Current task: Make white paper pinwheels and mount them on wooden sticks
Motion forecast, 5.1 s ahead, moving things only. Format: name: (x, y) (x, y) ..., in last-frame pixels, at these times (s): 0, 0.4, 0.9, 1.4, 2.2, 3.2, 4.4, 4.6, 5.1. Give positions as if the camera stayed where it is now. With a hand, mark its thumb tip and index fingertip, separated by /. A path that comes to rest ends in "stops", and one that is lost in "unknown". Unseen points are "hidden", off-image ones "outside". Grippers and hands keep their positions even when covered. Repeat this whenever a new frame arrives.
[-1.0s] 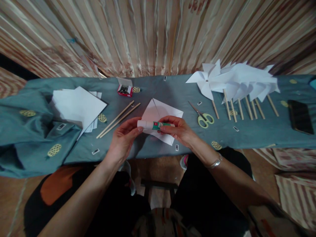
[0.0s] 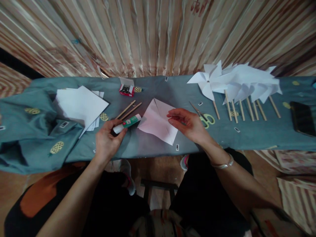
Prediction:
green and white glue stick: (142, 125) (131, 121) stops
white glue stick cap: (129, 130) (118, 129) stops
white paper square with diagonal slits: (159, 120) (161, 120) (162, 118) (162, 116) (162, 116) (161, 116) (163, 118) (164, 118) (170, 121)
right hand: (168, 121)/(167, 115) (178, 119)/(173, 117) (176, 129)/(168, 126) (168, 133)/(167, 130) (165, 126)/(165, 125) (167, 125)/(161, 124) (177, 112)/(175, 102) (176, 112)/(175, 104) (184, 120)/(181, 114)

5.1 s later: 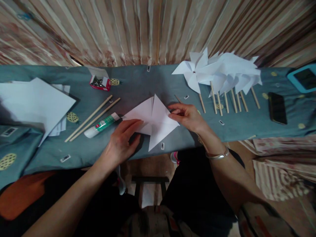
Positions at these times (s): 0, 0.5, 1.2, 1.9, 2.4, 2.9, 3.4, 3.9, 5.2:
white paper square with diagonal slits: (152, 120) (157, 121) (159, 121) (158, 121) stops
left hand: (138, 134)/(144, 123) (155, 147)/(157, 142) (151, 143)/(150, 142) stops
right hand: (168, 116)/(166, 110) (174, 123)/(174, 117) (181, 130)/(171, 129) (168, 129)/(167, 130) (164, 129)/(162, 129) (163, 127)/(161, 129) (162, 127)/(161, 129) (162, 127)/(161, 127) (163, 130)/(153, 124)

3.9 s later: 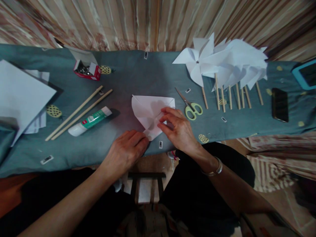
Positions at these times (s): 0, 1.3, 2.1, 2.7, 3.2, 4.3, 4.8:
white paper square with diagonal slits: (153, 117) (153, 116) (155, 117) (152, 117) (153, 119) (149, 124) (148, 123)
left hand: (146, 143)/(147, 143) (146, 144)/(147, 143) (145, 143)/(146, 143) (137, 140)/(138, 141) (128, 132)/(132, 131) (151, 150)/(154, 147) (149, 145)/(152, 144)
right hand: (160, 124)/(159, 124) (161, 127)/(151, 121) (171, 103)/(166, 92) (168, 103)/(164, 97) (172, 111)/(169, 105) (169, 128)/(167, 122) (166, 127)/(165, 123)

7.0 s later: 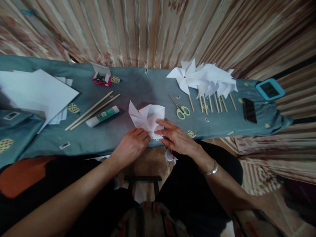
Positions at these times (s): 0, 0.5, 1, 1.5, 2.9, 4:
right hand: (161, 138)/(154, 135) (163, 140)/(157, 139) (164, 142)/(161, 144) (162, 144)/(156, 132) (155, 136)/(156, 137) (150, 125)/(149, 126)

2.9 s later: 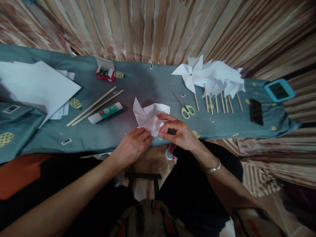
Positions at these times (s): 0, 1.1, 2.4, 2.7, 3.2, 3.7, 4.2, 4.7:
left hand: (149, 141)/(150, 140) (148, 140)/(152, 135) (149, 140)/(151, 138) (149, 141)/(151, 138) (149, 140)/(151, 138) (149, 140)/(151, 138) (149, 141)/(148, 141) (144, 135)/(145, 136)
right hand: (159, 136)/(160, 136) (154, 124)/(153, 125) (152, 122)/(152, 122) (152, 121)/(152, 122) (152, 121)/(149, 122) (153, 124)/(148, 121) (151, 126)/(145, 114) (151, 124)/(147, 112)

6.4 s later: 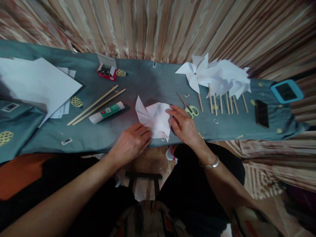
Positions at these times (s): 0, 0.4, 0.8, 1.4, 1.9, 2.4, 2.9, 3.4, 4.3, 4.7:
white paper square with diagonal slits: (154, 120) (152, 119) (150, 119) (150, 119) (151, 118) (151, 118) (149, 119) (150, 122) (149, 122) (147, 121)
left hand: (150, 138)/(151, 138) (144, 135)/(146, 135) (141, 134)/(143, 132) (142, 131)/(145, 125) (141, 128)/(144, 120) (143, 131)/(146, 123) (139, 132)/(143, 131) (149, 141)/(150, 130) (150, 140)/(151, 135) (150, 141)/(150, 137)
right hand: (173, 119)/(166, 113) (176, 119)/(169, 112) (177, 120)/(170, 113) (169, 129)/(162, 126) (158, 144)/(155, 135) (165, 132)/(162, 125) (174, 121)/(173, 117) (175, 124)/(172, 120) (171, 129)/(168, 127) (162, 124)/(158, 124)

